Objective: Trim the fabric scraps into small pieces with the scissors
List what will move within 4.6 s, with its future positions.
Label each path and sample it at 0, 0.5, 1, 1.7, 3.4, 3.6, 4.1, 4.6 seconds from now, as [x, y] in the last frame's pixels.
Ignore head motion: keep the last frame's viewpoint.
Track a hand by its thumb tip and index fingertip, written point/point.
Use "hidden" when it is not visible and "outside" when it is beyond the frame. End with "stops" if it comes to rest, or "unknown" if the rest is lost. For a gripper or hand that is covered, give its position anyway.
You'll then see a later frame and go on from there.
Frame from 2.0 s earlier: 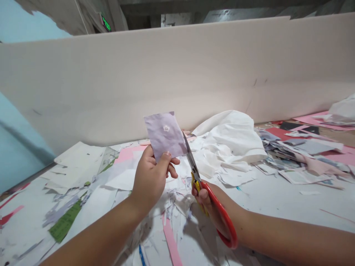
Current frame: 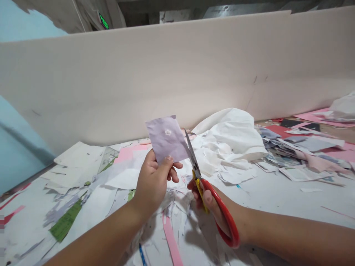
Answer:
red and yellow scissors: [202, 185] [204, 183] [203, 182] [203, 182] [209, 171] [208, 173] [209, 177] [208, 178]
lilac-pink fabric square with flower: [168, 139] [174, 145] [174, 146] [173, 145] [187, 163] [183, 160] stops
left hand: [171, 155]/[169, 157] [177, 160]/[175, 161] [177, 161]/[175, 162] [176, 161]/[175, 162] [188, 176]/[188, 178] [186, 174]/[185, 174] stops
right hand: [204, 191]/[193, 194] [202, 187]/[198, 198] [200, 185]/[203, 200] [201, 187]/[203, 203] [205, 176]/[198, 193] [207, 180]/[194, 204] [205, 183]/[198, 205] [203, 181]/[197, 204]

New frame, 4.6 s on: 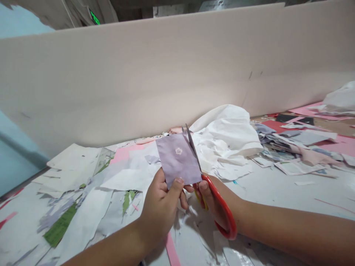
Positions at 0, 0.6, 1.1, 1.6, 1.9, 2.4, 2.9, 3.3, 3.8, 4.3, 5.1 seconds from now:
red and yellow scissors: [202, 177] [203, 178] [204, 170] [207, 159] [212, 152] [216, 151] [208, 161] [201, 170] [201, 170] [201, 170] [206, 157]
lilac-pink fabric square with flower: [178, 160] [178, 159] [178, 159] [189, 187] [189, 173] [184, 171] [171, 155] [175, 158] [177, 159] [177, 160] [179, 157]
left hand: [181, 174]/[180, 175] [181, 175]/[180, 177] [180, 175]/[181, 175] [177, 170]/[180, 164] [189, 180]/[190, 179] [175, 168]/[176, 171] [172, 163]/[172, 161] [176, 165]/[175, 163] [178, 167]/[178, 164] [179, 168]/[178, 172] [176, 163]/[177, 160]
right hand: [198, 180]/[192, 203] [198, 181]/[199, 212] [201, 167]/[201, 194] [192, 181]/[190, 176] [196, 167]/[198, 169] [199, 160]/[205, 162] unknown

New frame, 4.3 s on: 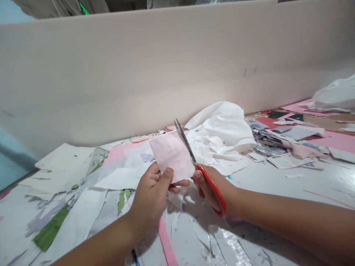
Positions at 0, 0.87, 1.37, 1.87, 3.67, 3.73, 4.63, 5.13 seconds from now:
red and yellow scissors: [196, 166] [201, 154] [191, 153] [223, 170] [235, 169] [239, 167] [163, 122] [251, 37]
lilac-pink fabric square with flower: [172, 157] [175, 154] [174, 185] [171, 233] [206, 216] stops
long white fabric strip: [101, 190] [101, 190] [101, 190] [101, 190] [98, 192] [98, 192] [118, 142] [178, 99]
left hand: [174, 164]/[173, 169] [170, 159]/[172, 157] unknown
right hand: [192, 171]/[201, 192] [197, 154]/[196, 168] [198, 168]/[203, 160] [225, 160]/[222, 158] [255, 179]/[246, 165] [253, 179]/[248, 162] [144, 121]/[148, 126] [216, 67]/[222, 63]

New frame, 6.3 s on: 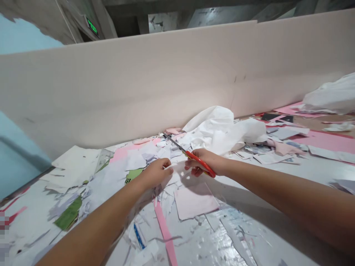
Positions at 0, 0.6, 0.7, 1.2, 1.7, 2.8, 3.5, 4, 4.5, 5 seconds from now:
red and yellow scissors: [189, 154] [193, 147] [193, 146] [203, 172] [219, 171] [220, 198] [204, 192] [204, 193] [203, 190] [203, 188]
long white fabric strip: [222, 143] [219, 140] [219, 140] [218, 147] [219, 147] [220, 150] stops
left hand: [172, 170]/[169, 171] [164, 165]/[160, 162] [163, 168]/[160, 162] [167, 172]/[162, 161] [162, 168]/[162, 167] [164, 176]/[165, 181] [168, 178]/[167, 183] stops
right hand: [182, 165]/[188, 164] [185, 150]/[191, 158] [184, 153]/[193, 157] [196, 170]/[213, 191] [211, 175]/[230, 188] [206, 178]/[245, 223] [192, 173]/[211, 210] [190, 179]/[213, 214] unknown

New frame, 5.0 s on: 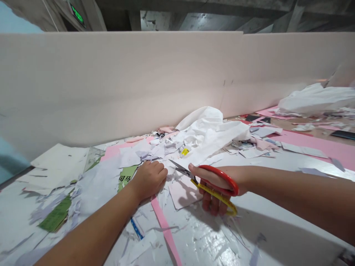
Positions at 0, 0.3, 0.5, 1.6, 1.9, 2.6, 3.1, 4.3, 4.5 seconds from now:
red and yellow scissors: [197, 179] [195, 178] [193, 176] [189, 174] [188, 173] [186, 159] [201, 148] [201, 153] [203, 156]
long white fabric strip: [213, 144] [213, 144] [212, 144] [211, 144] [211, 143] [218, 138] stops
small white fabric piece: hidden hidden hidden hidden hidden [167, 166] [176, 167] [154, 144] [153, 142]
left hand: [163, 173]/[161, 178] [163, 173]/[161, 177] [163, 174]/[161, 177] [168, 177]/[162, 179] [168, 178]/[162, 181] [161, 158]/[160, 161] [171, 161]/[169, 160] [150, 144]/[146, 136] [149, 144]/[145, 136]
right hand: [188, 165]/[199, 195] [186, 162]/[197, 192] [184, 160]/[195, 190] [180, 159]/[188, 189] [179, 157]/[187, 186] [183, 145]/[191, 172] [191, 156]/[194, 159] [201, 165]/[203, 161] [203, 170]/[208, 166]

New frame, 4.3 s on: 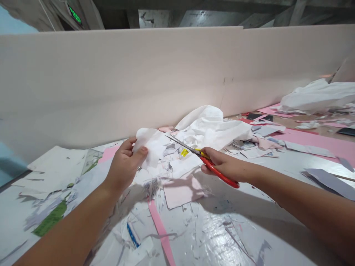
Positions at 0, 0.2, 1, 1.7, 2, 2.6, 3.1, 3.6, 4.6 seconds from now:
red and yellow scissors: [200, 154] [202, 158] [201, 171] [200, 170] [201, 170] [201, 170] [202, 170] [201, 163] [194, 177]
small white fabric piece: [151, 146] [150, 144] [165, 154] [167, 156] [167, 158] [166, 158] [164, 158] [163, 143] [159, 154]
left hand: [146, 147]/[143, 138] [145, 146]/[142, 137] [162, 156]/[156, 147] [162, 158]/[158, 147] [160, 159]/[158, 144] [162, 163]/[158, 144] [159, 163]/[152, 143] [158, 156]/[162, 159] [161, 154]/[159, 158]
right hand: [200, 167]/[203, 163] [202, 173]/[208, 168] [199, 185]/[207, 181] [198, 183]/[203, 181] [198, 183]/[204, 181] [198, 180]/[207, 182] [199, 179]/[208, 182] [195, 171]/[209, 175] [191, 183]/[196, 193]

